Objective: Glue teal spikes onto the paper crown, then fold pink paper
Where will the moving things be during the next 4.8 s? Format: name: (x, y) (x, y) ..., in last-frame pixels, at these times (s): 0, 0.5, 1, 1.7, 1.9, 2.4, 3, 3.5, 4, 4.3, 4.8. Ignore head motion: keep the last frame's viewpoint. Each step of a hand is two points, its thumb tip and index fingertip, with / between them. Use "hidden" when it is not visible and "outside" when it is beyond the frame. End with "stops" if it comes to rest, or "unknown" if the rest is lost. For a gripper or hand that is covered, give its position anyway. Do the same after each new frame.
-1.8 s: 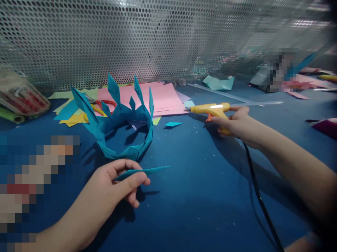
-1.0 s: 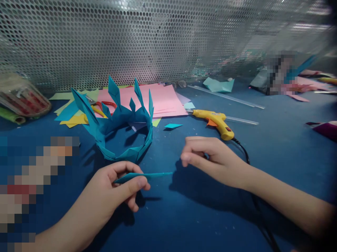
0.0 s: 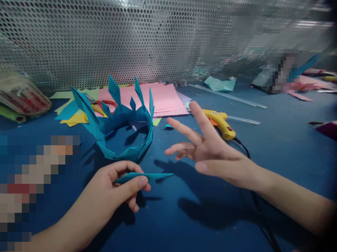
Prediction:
large teal paper spike: (143, 176) (143, 175) (143, 176) (140, 189) (143, 153) (136, 128) (134, 130) (137, 130) stops
left hand: (150, 173)/(141, 178) (152, 174)/(143, 178) (153, 176)/(144, 180) (139, 196)/(140, 200) (129, 170)/(126, 151) (140, 203)/(154, 199) (143, 198)/(147, 181) (143, 194)/(145, 171) (145, 192)/(145, 167) (146, 195)/(146, 169) (142, 192)/(146, 169)
right hand: (190, 159)/(191, 101) (188, 156)/(178, 111) (199, 133)/(192, 100) (137, 203)/(138, 194) (142, 157)/(153, 166) (135, 131)/(142, 137) (130, 136)/(136, 140) (133, 134)/(141, 139) (135, 133)/(143, 138) (134, 133)/(138, 140) (132, 132)/(139, 139)

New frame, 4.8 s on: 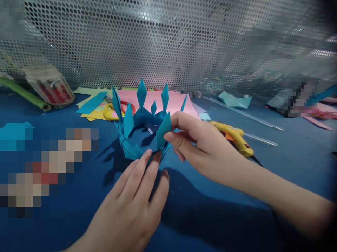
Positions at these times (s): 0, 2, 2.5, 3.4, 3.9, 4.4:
large teal paper spike: (164, 131) (156, 131) (156, 131) (156, 131) (156, 131) (156, 136)
left hand: (161, 195)/(165, 172) (165, 198)/(165, 171) (164, 197)/(164, 174) (159, 192)/(161, 174) (158, 210)/(167, 217) (161, 216)/(165, 224)

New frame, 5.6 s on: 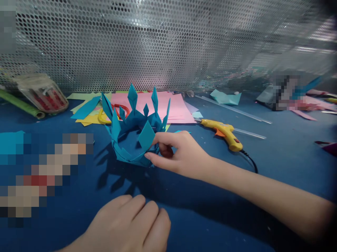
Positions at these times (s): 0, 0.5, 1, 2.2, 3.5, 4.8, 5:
yellow hot glue gun: (223, 130) (223, 130) (223, 130) (223, 130) (219, 122) (207, 145) (205, 146)
small teal paper spike: (180, 132) hidden hidden (168, 191) (164, 169) (160, 168) (160, 168)
left hand: (156, 213)/(157, 225) (154, 215)/(158, 226) (158, 209)/(160, 208) (169, 200)/(170, 207) (153, 175)/(164, 165) (157, 171)/(151, 180) (157, 170)/(151, 180)
right hand: (148, 156)/(152, 155) (148, 156)/(154, 146) (176, 135)/(176, 142) (170, 192)/(168, 191) (224, 130)/(219, 133) (205, 154)/(213, 162) (204, 154)/(208, 161)

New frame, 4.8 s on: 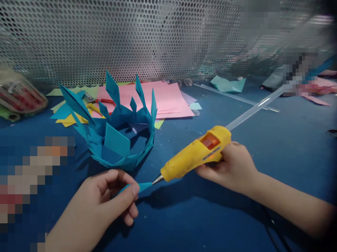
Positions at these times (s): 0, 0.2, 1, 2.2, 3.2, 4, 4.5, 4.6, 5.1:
yellow hot glue gun: (203, 150) (201, 152) (203, 152) (204, 149) (206, 153) (203, 157) (212, 117) (212, 118) (209, 124)
small teal paper spike: (140, 187) (140, 188) (141, 187) (142, 187) (142, 187) (142, 189) (147, 196) (146, 198) (140, 215)
left hand: (142, 183)/(136, 193) (142, 183)/(136, 194) (145, 184)/(136, 195) (143, 182)/(134, 195) (143, 183)/(135, 196) (145, 185)/(135, 198) (146, 183)/(146, 195) (145, 182)/(143, 197) (144, 186)/(134, 214)
right hand: (202, 157)/(211, 166) (201, 156)/(205, 165) (199, 155)/(196, 161) (200, 155)/(208, 165) (199, 153)/(199, 158) (195, 156)/(199, 157) (202, 130)/(224, 135) (199, 130)/(223, 134) (198, 134)/(199, 133)

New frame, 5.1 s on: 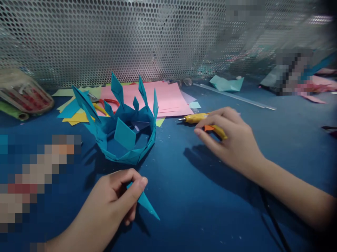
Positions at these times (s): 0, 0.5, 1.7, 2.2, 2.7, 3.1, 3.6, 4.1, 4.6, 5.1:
teal paper crown: (125, 134) (125, 134) (125, 134) (125, 134) (125, 134) (127, 135) (139, 138) (140, 143) stops
large teal paper spike: (125, 134) (125, 134) (125, 134) (125, 134) (125, 134) (135, 139) (130, 143) (126, 157) (125, 159) (126, 160)
small teal paper spike: (144, 200) (147, 199) (151, 198) (147, 168) (152, 177) (168, 141) (160, 147) (153, 156) (153, 165) (153, 167)
left hand: (147, 175)/(139, 200) (149, 178)/(144, 195) (133, 206)/(135, 224) unknown
right hand: (196, 130)/(198, 129) (138, 205)/(154, 198) (147, 191)/(153, 197) (145, 183)/(153, 182) (159, 187)/(161, 185) (166, 154)/(170, 150) (159, 148)/(157, 149) (155, 159)/(152, 159) (154, 164)/(150, 164) (155, 164)/(151, 167)

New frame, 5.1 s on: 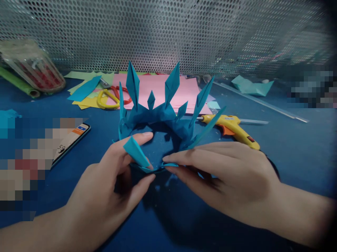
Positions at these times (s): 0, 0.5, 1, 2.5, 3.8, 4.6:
large teal paper spike: (136, 153) (136, 154) (137, 156) (138, 158) (143, 162) (142, 162)
left hand: (145, 173)/(146, 136) (146, 172)/(148, 137) (145, 170)/(148, 136) (144, 172)/(148, 136) (148, 167)/(149, 140) (143, 169)/(153, 141)
right hand: (173, 162)/(166, 165) (174, 162)/(165, 162) (173, 163)/(167, 163) (174, 162)/(167, 165) (170, 165)/(168, 173) (169, 164)/(170, 177)

